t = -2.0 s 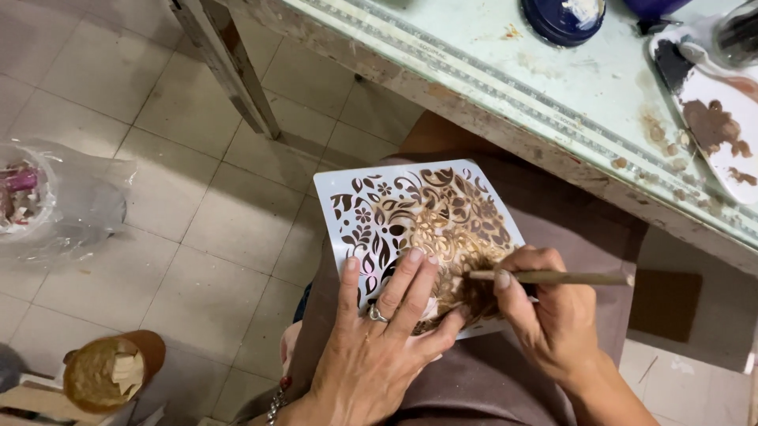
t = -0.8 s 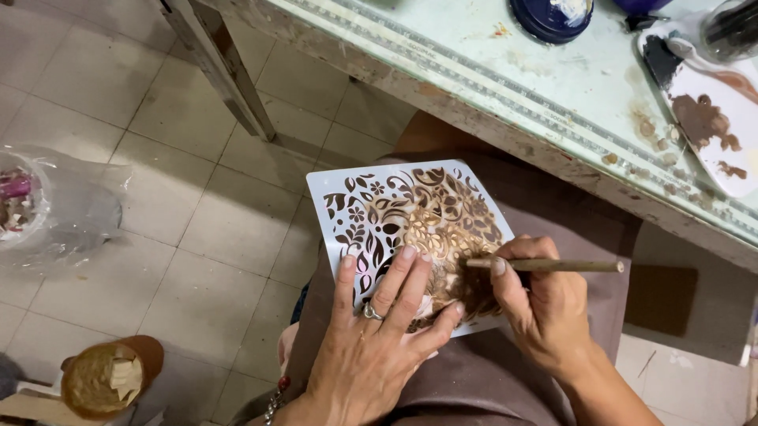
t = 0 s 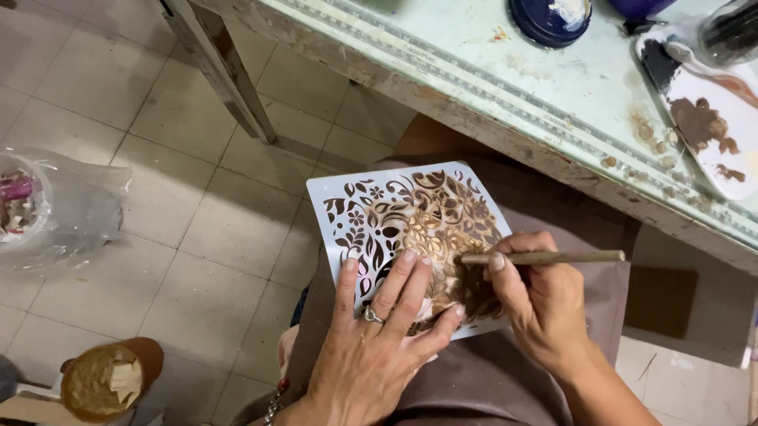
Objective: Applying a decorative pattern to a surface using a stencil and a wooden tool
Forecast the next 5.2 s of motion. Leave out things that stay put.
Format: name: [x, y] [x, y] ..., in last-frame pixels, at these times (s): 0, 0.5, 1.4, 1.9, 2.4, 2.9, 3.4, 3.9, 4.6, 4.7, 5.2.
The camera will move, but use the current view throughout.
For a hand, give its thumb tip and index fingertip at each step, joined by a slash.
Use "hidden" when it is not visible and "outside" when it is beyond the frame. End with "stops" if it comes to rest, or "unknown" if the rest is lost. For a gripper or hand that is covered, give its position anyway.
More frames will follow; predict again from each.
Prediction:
white floral plastic stencil: [415, 248] [416, 250] [417, 248] [420, 250] [426, 248] [433, 245] [434, 246] [434, 247] [439, 249] [439, 249] [446, 254]
wooden-handled stencil brush: [540, 257] [537, 252] [541, 266] [569, 324] [530, 314] [527, 308] [529, 305] [529, 306] [531, 308] [533, 306] [537, 305]
left hand: [443, 342]/[458, 311] [442, 342]/[457, 312] [444, 346]/[455, 313] [437, 365]/[458, 311] [419, 339]/[465, 308] [433, 335]/[460, 279] [423, 344]/[358, 272] [427, 333]/[369, 265] [426, 307]/[454, 222] [367, 242]/[363, 210] [440, 359]/[443, 296]
right hand: [500, 262]/[493, 270] [495, 258]/[496, 255] [496, 274]/[501, 264] [535, 302]/[522, 290] [472, 346]/[507, 320] [465, 334]/[508, 312] [467, 332]/[509, 310] [465, 333]/[508, 308] [469, 337]/[509, 311] [470, 336]/[508, 309] [475, 337]/[516, 314]

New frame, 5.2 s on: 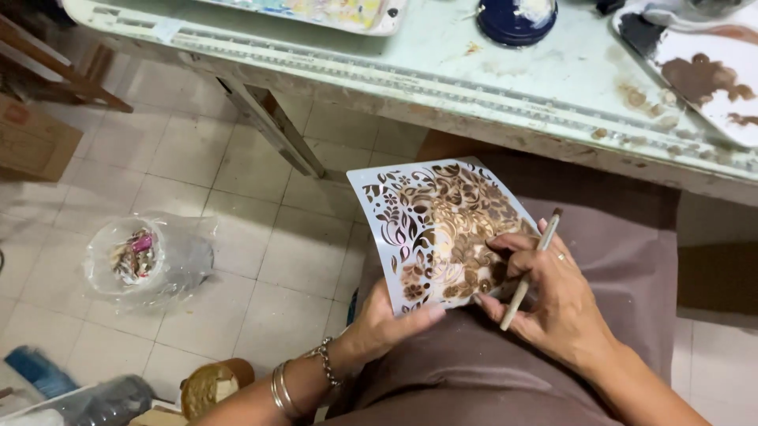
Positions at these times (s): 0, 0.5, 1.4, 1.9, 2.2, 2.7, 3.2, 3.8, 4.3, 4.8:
wooden-handled stencil brush: [532, 269] [540, 270] [571, 262] [546, 291] [525, 279] [519, 276] [534, 279] [532, 302] [517, 306] [521, 302]
left hand: [441, 317]/[447, 271] [459, 328]/[465, 316] [473, 330]/[494, 283] [475, 340]/[490, 289] [472, 343]/[489, 299] [472, 343]/[490, 291] [475, 345]/[491, 293] [475, 347]/[492, 297] stops
right hand: [482, 304]/[513, 279] [490, 303]/[522, 272] [536, 285]/[545, 258] [505, 286]/[509, 275] [489, 274]/[494, 263] [484, 272]/[487, 262] [489, 273]/[495, 265] [489, 285]/[491, 274] [479, 292]/[482, 282] [484, 285]/[488, 278]

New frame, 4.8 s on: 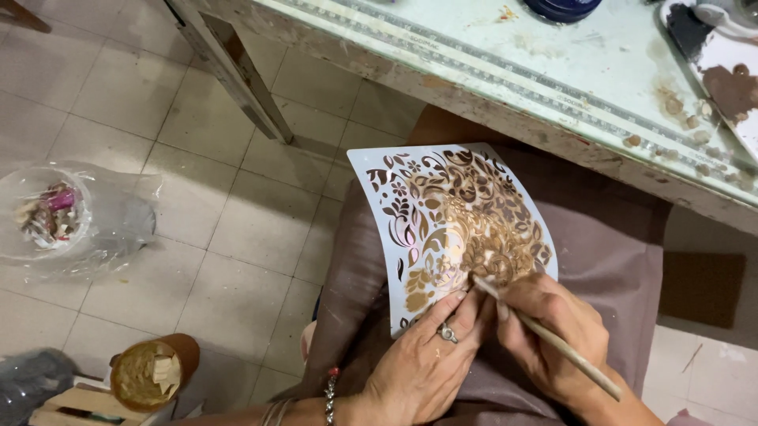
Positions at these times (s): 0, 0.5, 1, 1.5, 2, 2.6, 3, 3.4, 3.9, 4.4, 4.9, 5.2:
wooden-handled stencil brush: [545, 334] [534, 341] [515, 344] [506, 346] [506, 353] [516, 355] [543, 322] [539, 324] [515, 340] outside outside outside
left hand: [468, 368]/[489, 315] [464, 370]/[482, 326] [462, 369]/[472, 336] [459, 368]/[464, 344] [462, 371]/[476, 336] [462, 372]/[467, 341] [464, 370]/[478, 332] [467, 369]/[467, 343] [455, 363]/[448, 352] [501, 319]/[510, 290] [494, 305]/[507, 288] [495, 303]/[509, 285]
right hand: [501, 309]/[506, 300] [490, 320]/[490, 310] [481, 337]/[473, 316] [468, 333]/[465, 312] [466, 326]/[466, 312] [473, 326]/[477, 317] [497, 308]/[504, 297] [492, 309]/[496, 299] [480, 320]/[482, 316] outside outside outside

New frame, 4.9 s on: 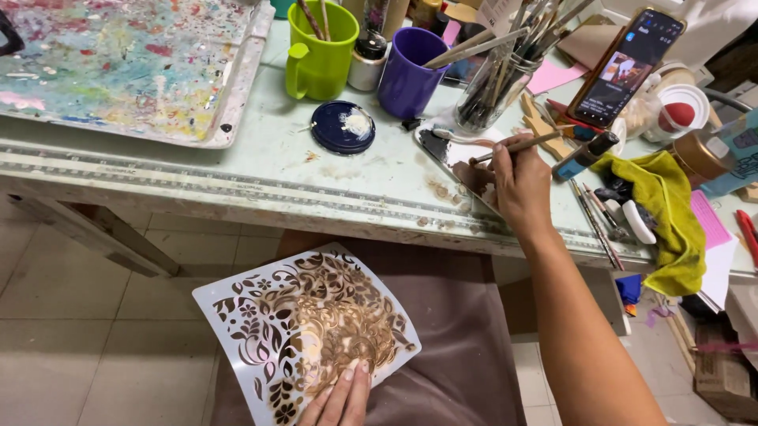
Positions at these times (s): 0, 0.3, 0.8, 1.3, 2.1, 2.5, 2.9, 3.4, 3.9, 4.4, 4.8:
wooden-handled stencil brush: [516, 147] [519, 142] [509, 146] [472, 251] [383, 386] [394, 380] [410, 361] [449, 203] [411, 329] [366, 395] [376, 384]
left hand: [361, 387]/[368, 368] [361, 385]/[369, 364] [362, 415]/[368, 370] outside/[359, 384] outside/[362, 409] outside/[365, 387] outside/[359, 380] outside/[357, 383] outside/[360, 382] outside outside/[368, 402]
right hand: [500, 145]/[500, 154] [501, 142]/[500, 151] [499, 150]/[502, 151] [444, 244]/[451, 239] [348, 395]/[351, 379] [360, 384]/[366, 372] [375, 357]/[382, 354] [431, 210]/[436, 206] [373, 331]/[376, 318] [331, 395]/[337, 379] [342, 384]/[348, 365]

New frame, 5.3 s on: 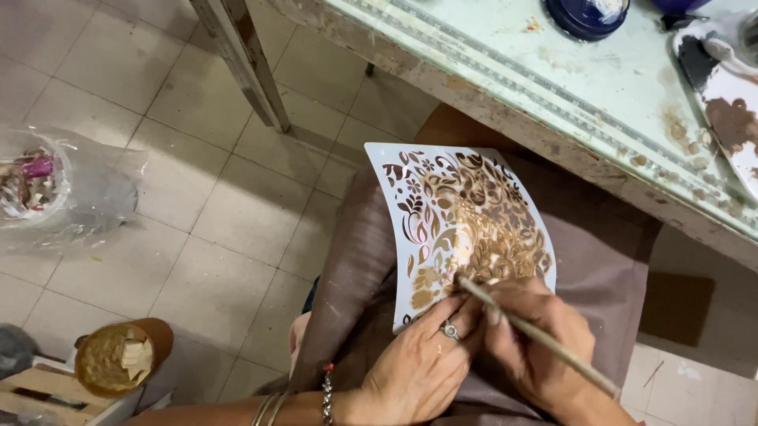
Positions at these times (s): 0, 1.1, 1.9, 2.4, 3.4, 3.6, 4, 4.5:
wooden-handled stencil brush: [537, 335] [529, 348] [535, 343] [538, 317] [539, 303] [534, 305] [545, 305] [548, 306]
left hand: [460, 376]/[455, 351] [455, 380]/[454, 356] [457, 380]/[465, 345] [463, 372]/[475, 330] [464, 369]/[491, 316] [461, 371]/[485, 321] [467, 369]/[496, 316] [465, 371]/[489, 323]
right hand: [492, 315]/[497, 305] [484, 322]/[492, 309] [489, 318]/[495, 306] [493, 304]/[501, 282] [496, 292]/[506, 269] [493, 293]/[502, 270] [504, 289]/[516, 270] [505, 294]/[512, 276]

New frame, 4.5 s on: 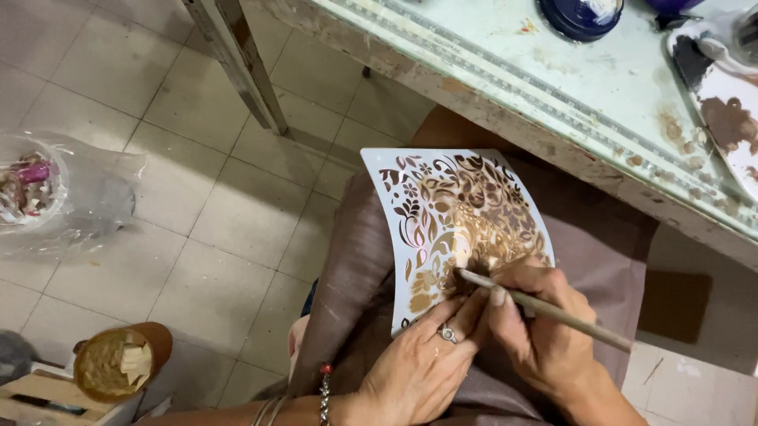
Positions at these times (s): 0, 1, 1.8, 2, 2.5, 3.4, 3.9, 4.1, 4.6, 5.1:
white floral plastic stencil: [455, 233] [457, 233] [451, 239] [445, 237] [443, 238] [444, 238] [440, 238] [437, 237] [445, 238] [444, 239]
wooden-handled stencil brush: [542, 308] [586, 291] [614, 310] [582, 328] [560, 295] [573, 305] [548, 271] [542, 251] [567, 290] [552, 260]
left hand: [462, 372]/[486, 324] [470, 360]/[501, 304] [458, 363]/[489, 312] [455, 362]/[486, 312] [453, 368]/[485, 316] [456, 367]/[486, 315] [456, 364]/[483, 314] [456, 366]/[482, 314] [456, 363]/[488, 316] [464, 359]/[495, 312]
right hand: [499, 295]/[507, 278] [539, 277]/[548, 267] [584, 301]/[579, 266] [533, 316]/[531, 286] [507, 290]/[502, 275] [518, 296]/[521, 281] [503, 270]/[511, 254] [499, 255]/[501, 241] [532, 295]/[543, 276] [515, 274]/[531, 241]

